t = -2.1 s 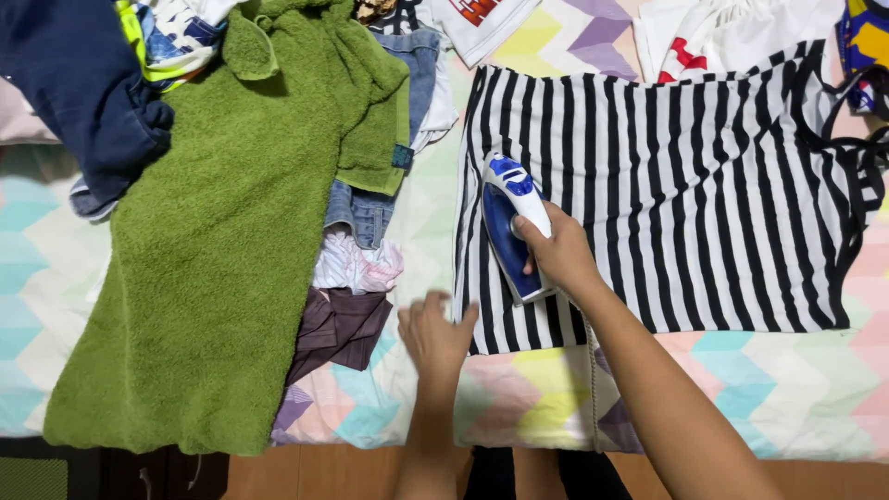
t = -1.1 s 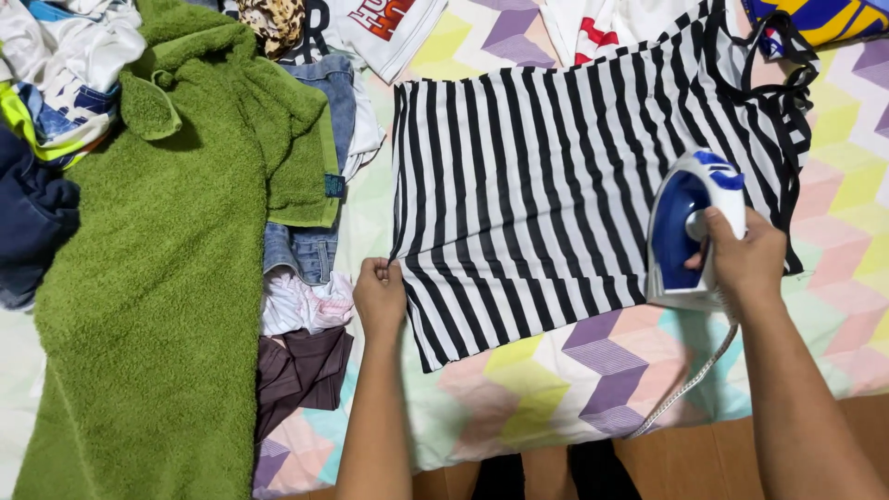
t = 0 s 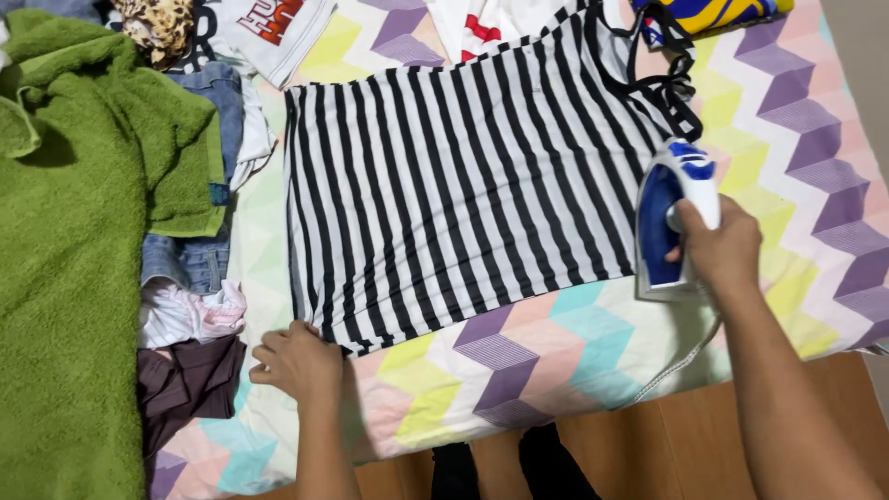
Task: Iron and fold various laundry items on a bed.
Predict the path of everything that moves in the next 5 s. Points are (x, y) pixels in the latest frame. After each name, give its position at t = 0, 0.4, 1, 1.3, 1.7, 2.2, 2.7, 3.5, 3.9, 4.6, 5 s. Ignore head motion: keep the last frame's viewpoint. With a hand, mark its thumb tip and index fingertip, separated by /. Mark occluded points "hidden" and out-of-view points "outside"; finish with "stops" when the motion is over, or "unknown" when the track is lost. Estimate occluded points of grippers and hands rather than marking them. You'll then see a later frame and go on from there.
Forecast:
blue and white iron: (676, 219) (501, 219) (549, 155) (495, 176) (494, 170) (494, 163) (663, 132) (790, 237) (793, 228) stops
black and white striped tank top: (479, 194) (478, 194) (478, 194) (487, 213) (476, 216) (475, 197) (475, 197) (475, 197) (475, 197) (486, 195) (480, 169)
left hand: (321, 341)/(313, 330) (469, 224)/(446, 187) (378, 156)/(348, 134) (314, 119)/(289, 112) (265, 83)/(259, 96) (447, 186)/(426, 149) (459, 198)/(426, 151) (514, 263)/(495, 224) (406, 311)/(382, 274) (309, 364)/(312, 345) (296, 288)/(288, 275)
right hand: (684, 206)/(685, 211) (516, 207)/(521, 186) (536, 130)/(542, 129) (474, 145)/(485, 133) (466, 138)/(479, 126) (483, 129)/(498, 117) (668, 107)/(677, 101) (836, 222)/(845, 228) (712, 255)/(711, 222) (676, 243)/(664, 228) (637, 178)/(649, 151)

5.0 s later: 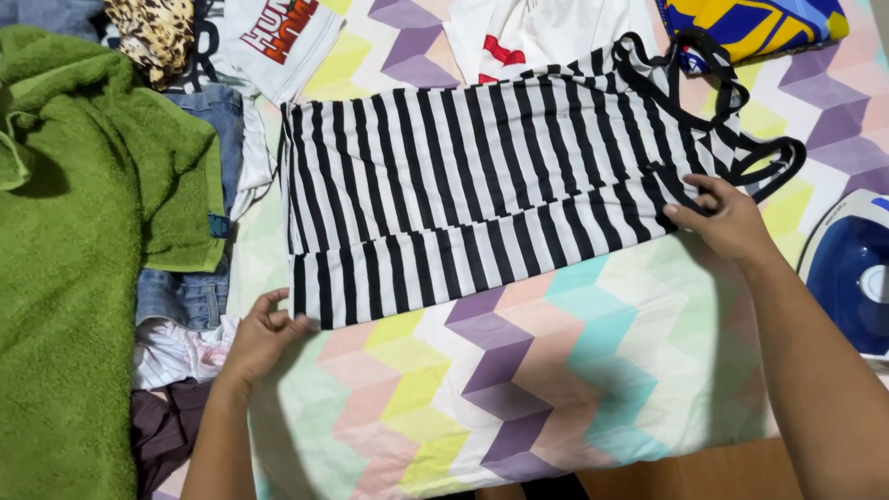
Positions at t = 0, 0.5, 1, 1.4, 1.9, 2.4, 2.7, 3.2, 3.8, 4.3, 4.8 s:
black and white striped tank top: (500, 192) (500, 223) (495, 273) (495, 269) (493, 270) (488, 286) (482, 271) (495, 301) (508, 293) (515, 272) (556, 268)
left hand: (302, 312)/(294, 297) (273, 356)/(258, 336) (305, 380)/(288, 355) (288, 341)/(284, 334) (314, 191)/(287, 171) (285, 205)/(276, 194) (268, 208)/(257, 198) (273, 331)/(282, 318) (622, 191)/(608, 153) (740, 146)/(718, 112) (602, 192)/(608, 176)
right hand: (672, 213)/(687, 183) (696, 265)/(698, 237) (667, 321)/(657, 303) (667, 272)/(666, 260) (618, 144)/(639, 127) (618, 162)/(618, 123) (641, 140)/(645, 139) (654, 297)/(654, 287) (725, 236)/(753, 234) (730, 242)/(756, 232) (697, 272)/(723, 249)

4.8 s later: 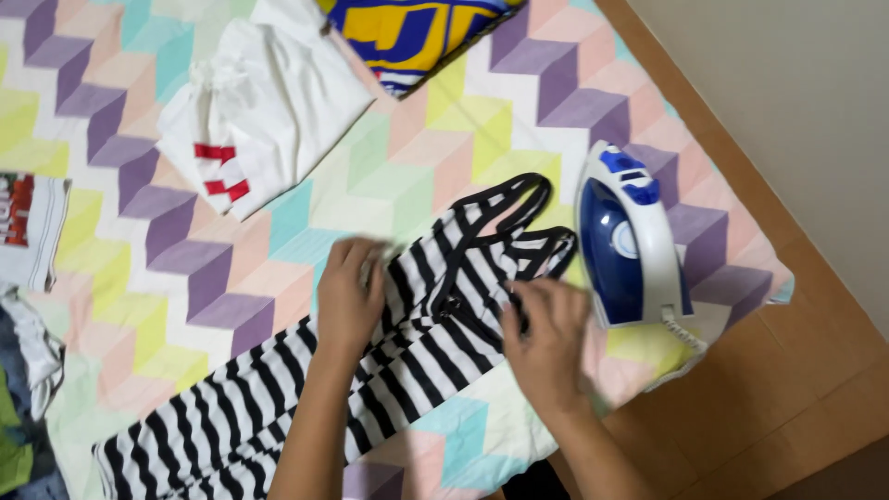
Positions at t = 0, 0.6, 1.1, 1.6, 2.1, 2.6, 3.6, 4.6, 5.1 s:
blue and white iron: (629, 239) (629, 239) (629, 239) (629, 239) (629, 239) (627, 244) outside outside (208, 475)
black and white striped tank top: (364, 358) (384, 363) (363, 368) (347, 386) stops
left hand: (384, 260)/(385, 241) (191, 491)/(179, 475) (170, 461)/(157, 473) (240, 428)/(194, 407) (377, 351)/(326, 328) (474, 332)/(438, 289) (148, 493)/(121, 492) (170, 497)/(152, 470) (174, 495)/(162, 464)
right hand: (502, 307)/(512, 279) (514, 316)/(513, 294) (247, 459)/(242, 447) (290, 429)/(290, 390) (530, 314)/(547, 271) (637, 271)/(672, 199) outside/(147, 476) outside/(110, 482) outside/(174, 446)

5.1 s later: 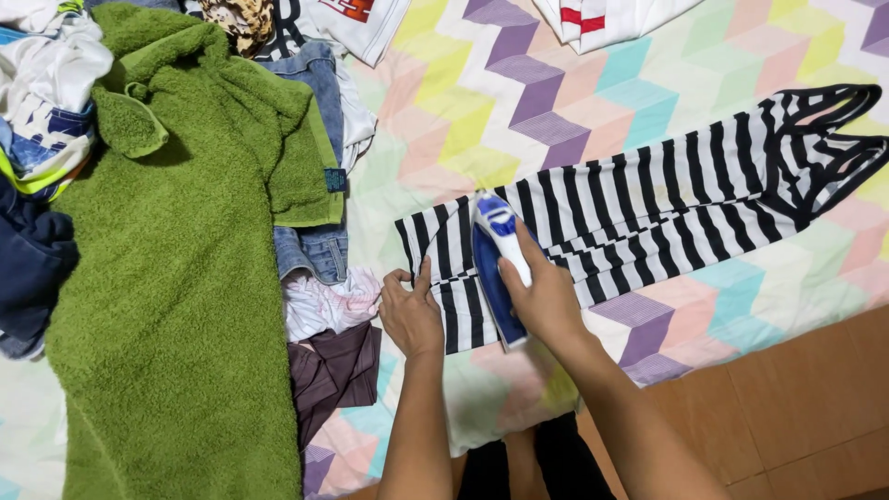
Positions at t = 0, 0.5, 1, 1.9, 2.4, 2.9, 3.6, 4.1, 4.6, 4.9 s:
blue and white iron: (501, 267) (562, 265) (670, 252) (737, 210) (751, 200) (662, 205) (681, 209) outside hidden hidden
left hand: (426, 293)/(429, 259) (431, 291)/(435, 259) (541, 255)/(541, 251) (571, 239)/(552, 203) (617, 230)/(611, 228) (582, 186)/(580, 167) (664, 214)/(641, 172) (660, 211)/(641, 169) (566, 235)/(553, 196) (429, 230)/(407, 198)
right hand: (502, 264)/(520, 218) (575, 267)/(591, 222) (726, 247)/(738, 196) (793, 199)/(818, 157) (839, 183)/(863, 135) (723, 191)/(736, 142) (760, 200)/(773, 148) outside unknown

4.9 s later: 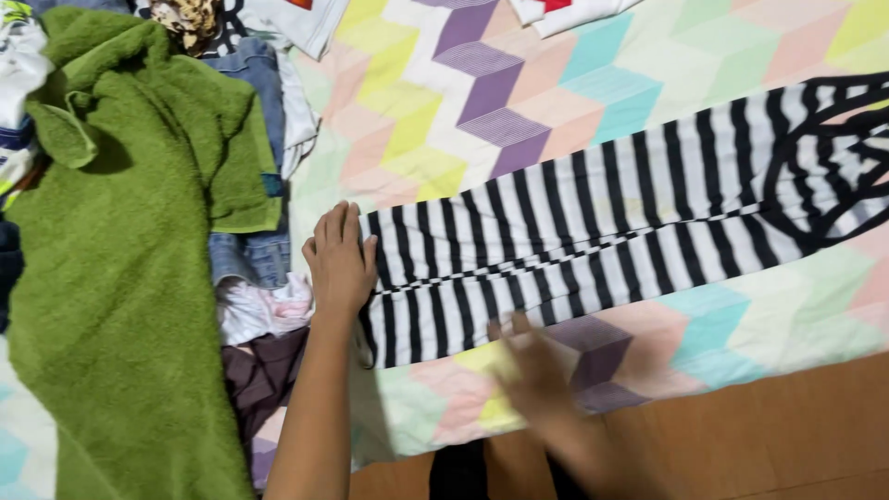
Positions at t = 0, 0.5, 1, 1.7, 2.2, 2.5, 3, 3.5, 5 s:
black and white striped tank top: (604, 233) (571, 243) (648, 219) (632, 202) (633, 204) (628, 205) (633, 206) (658, 194) (706, 200)
left hand: (377, 239)/(355, 206) (339, 258)/(323, 252) (470, 208)/(479, 197) (570, 151)/(560, 121) (570, 218)/(573, 169) (554, 236)/(545, 186) (579, 177)/(573, 146) (542, 173)/(563, 160) (624, 126)/(610, 118)
right hand: (500, 376)/(505, 319) (370, 352)/(365, 308) (472, 310)/(470, 297) (590, 282)/(594, 270) (601, 289)/(617, 277) (601, 287)/(613, 278) (595, 272)/(622, 266) (584, 277)/(596, 276) (680, 275)/(682, 259)

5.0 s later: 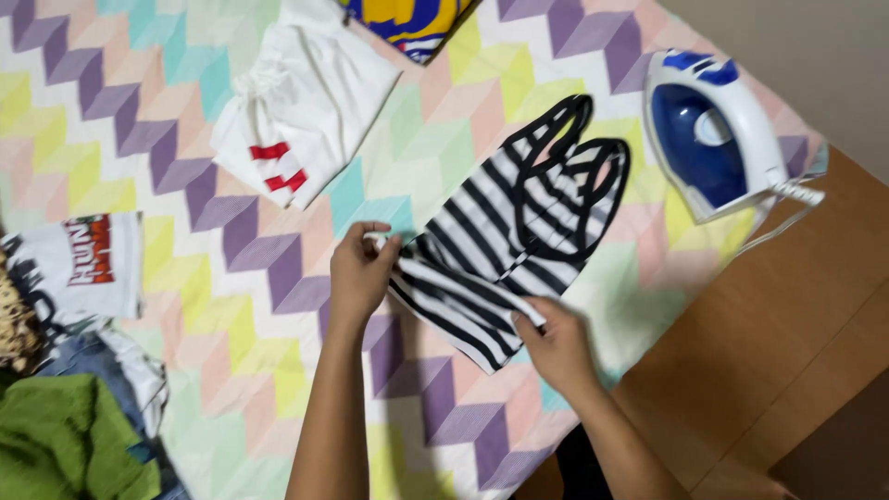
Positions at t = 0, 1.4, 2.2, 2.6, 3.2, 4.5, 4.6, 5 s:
black and white striped tank top: (500, 250) (533, 188) (441, 219) (402, 261) (428, 290) outside outside outside
left hand: (399, 240)/(389, 236) (524, 235)/(441, 236) (479, 268)/(437, 192) (461, 339)/(470, 285) (437, 365)/(414, 363) (389, 61)/outside outside (408, 15)/(346, 5)
right hand: (512, 319)/(510, 304) (548, 171)/(554, 134) (479, 172)/(439, 193) (476, 200)/(428, 220) (515, 273)/(510, 274) outside outside outside

